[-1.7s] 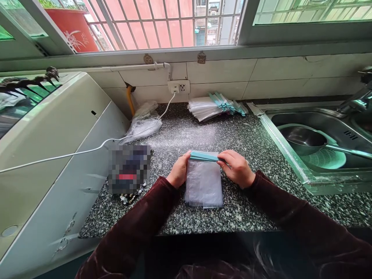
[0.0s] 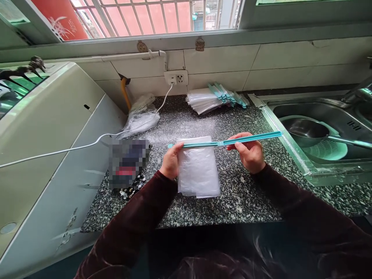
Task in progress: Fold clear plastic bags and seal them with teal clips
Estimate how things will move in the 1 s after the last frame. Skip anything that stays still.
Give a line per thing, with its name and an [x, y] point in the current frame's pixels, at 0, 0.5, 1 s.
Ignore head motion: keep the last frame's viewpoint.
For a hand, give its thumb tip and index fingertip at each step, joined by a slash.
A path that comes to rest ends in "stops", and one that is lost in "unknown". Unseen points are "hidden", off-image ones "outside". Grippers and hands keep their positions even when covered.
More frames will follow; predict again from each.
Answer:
left hand: [184, 143]/[185, 144] [187, 144]/[188, 145] [196, 149]/[196, 150]
right hand: [234, 142]/[233, 139] [224, 149]/[224, 144] [220, 153]/[222, 151]

